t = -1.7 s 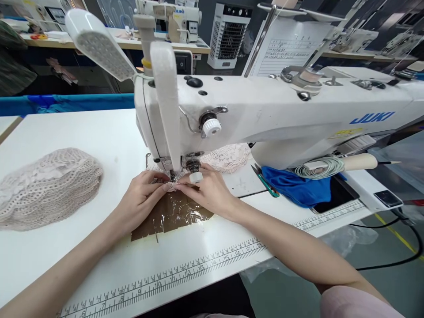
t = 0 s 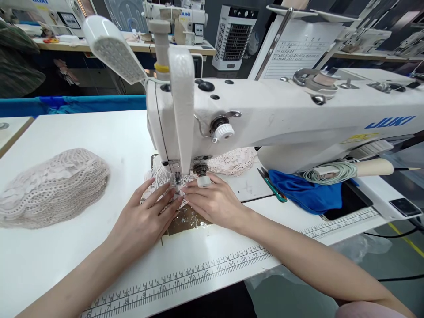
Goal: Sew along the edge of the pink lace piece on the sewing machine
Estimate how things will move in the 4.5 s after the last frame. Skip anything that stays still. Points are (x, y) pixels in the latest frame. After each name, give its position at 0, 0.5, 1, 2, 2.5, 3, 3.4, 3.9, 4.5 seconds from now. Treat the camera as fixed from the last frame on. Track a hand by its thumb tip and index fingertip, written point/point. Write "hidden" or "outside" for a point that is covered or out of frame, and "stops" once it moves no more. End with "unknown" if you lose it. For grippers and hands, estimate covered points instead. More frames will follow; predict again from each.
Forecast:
pink lace piece: (169, 182) (168, 175) (166, 176) (164, 171) (162, 171) (168, 213) (178, 213) (182, 210) (181, 208)
left hand: (172, 209)/(184, 197) (170, 199)/(181, 188) (171, 208)/(183, 194) (173, 200)/(178, 186) (169, 197)/(174, 182) (161, 198)/(168, 188) (170, 201)/(180, 190) (175, 204)/(184, 191) (176, 202)/(183, 188)
right hand: (190, 196)/(185, 201) (188, 186)/(186, 191) (185, 200)/(181, 194) (185, 189)/(186, 189) (186, 189)/(184, 187) (181, 206)/(172, 204) (189, 197)/(184, 194) (185, 195)/(187, 186) (185, 192)/(188, 185)

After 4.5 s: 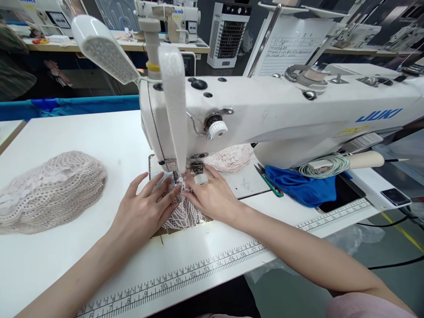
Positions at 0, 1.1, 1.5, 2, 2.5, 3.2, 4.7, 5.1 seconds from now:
pink lace piece: (180, 208) (181, 196) (181, 196) (180, 194) (177, 189) (173, 183) (168, 171) (164, 172)
left hand: (174, 201)/(181, 187) (173, 211)/(178, 196) (172, 207)/(179, 195) (171, 206)/(180, 194) (170, 202)/(178, 191) (176, 206)/(179, 192) (173, 196)/(174, 179) (160, 188)/(161, 182)
right hand: (183, 191)/(186, 184) (194, 199)/(185, 205) (195, 199)/(185, 203) (191, 195)/(183, 198) (188, 196)/(181, 198) (189, 193)/(180, 193) (194, 188)/(181, 186) (199, 183)/(190, 186)

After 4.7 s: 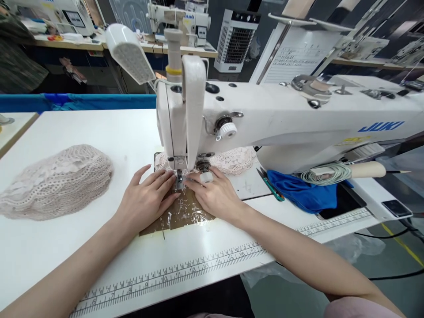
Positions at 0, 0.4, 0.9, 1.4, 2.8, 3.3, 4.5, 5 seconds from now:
pink lace piece: (172, 168) (169, 169) (165, 222) (166, 220) (167, 225) (163, 226) (166, 200) (167, 197)
left hand: (176, 192)/(178, 176) (165, 184)/(165, 179) (167, 200)/(158, 205) (168, 196)/(166, 191) (168, 207)/(162, 220) (173, 214)/(184, 202) (172, 205)/(185, 190) (173, 202)/(184, 188)
right hand: (197, 186)/(184, 184) (202, 181)/(193, 185) (187, 191)/(185, 185) (181, 200)/(184, 198) (185, 205)/(181, 205) (187, 213)/(186, 223) (193, 188)/(183, 185) (193, 189)/(184, 184)

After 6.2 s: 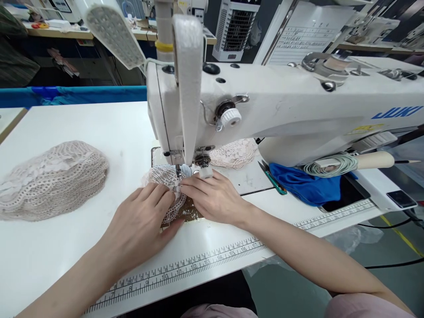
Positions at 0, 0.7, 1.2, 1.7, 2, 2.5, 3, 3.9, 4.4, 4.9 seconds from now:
pink lace piece: (164, 191) (167, 180) (172, 178) (169, 183) (166, 183) (163, 180) (162, 175) (160, 173) (159, 169) (154, 169)
left hand: (176, 212)/(174, 204) (164, 181)/(173, 183) (177, 181)/(175, 192) (175, 200)/(182, 194) (175, 202)/(182, 195) (175, 195)/(183, 187) (181, 200)/(183, 185) (179, 198)/(184, 183) (178, 194)/(182, 179) (161, 185)/(163, 168)
right hand: (195, 191)/(183, 189) (187, 179)/(181, 180) (186, 177)/(185, 178) (193, 190)/(190, 197) (193, 192)/(189, 198) (194, 187)/(189, 192) (189, 186)/(185, 187) (187, 185)/(185, 181) (188, 182)/(187, 181) (176, 201)/(170, 186)

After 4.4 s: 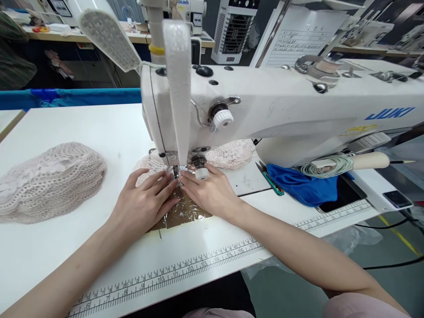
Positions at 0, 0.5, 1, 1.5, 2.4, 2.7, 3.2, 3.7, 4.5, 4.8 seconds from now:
pink lace piece: (156, 170) (151, 171) (175, 196) (187, 187) (186, 185) (186, 184) (189, 181) (190, 179) stops
left hand: (175, 196)/(179, 180) (158, 187)/(161, 170) (151, 187)/(170, 179) (162, 195)/(181, 190) (164, 200)/(182, 193) (165, 200)/(182, 192) (167, 202)/(181, 192) (168, 201)/(179, 193) (165, 198)/(179, 188) (165, 197)/(177, 190)
right hand: (185, 183)/(185, 182) (173, 202)/(167, 188) (180, 200)/(176, 200) (197, 191)/(187, 185) (186, 183)/(182, 178) (188, 185)/(182, 180) (196, 191)/(185, 195) (193, 192)/(185, 194) stops

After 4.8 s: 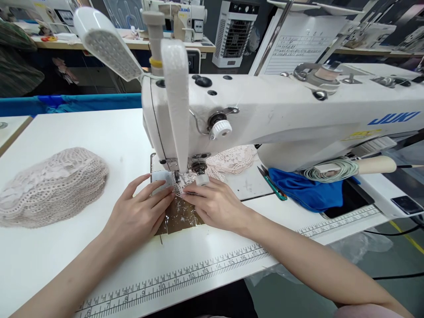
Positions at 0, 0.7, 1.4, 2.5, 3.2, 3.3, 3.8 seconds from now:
pink lace piece: (191, 182) (190, 182) (190, 180) (186, 178) (158, 248) (130, 277) hidden
left hand: (165, 202)/(178, 194) (166, 199)/(179, 188) (165, 196)/(175, 184) (164, 192)/(170, 180) (136, 189)/(146, 193) (159, 203)/(173, 201) outside
right hand: (197, 198)/(182, 198) (200, 190)/(180, 188) (192, 191)/(182, 190) (189, 188)/(186, 185) (167, 242)/(149, 225) (152, 291)/outside unknown

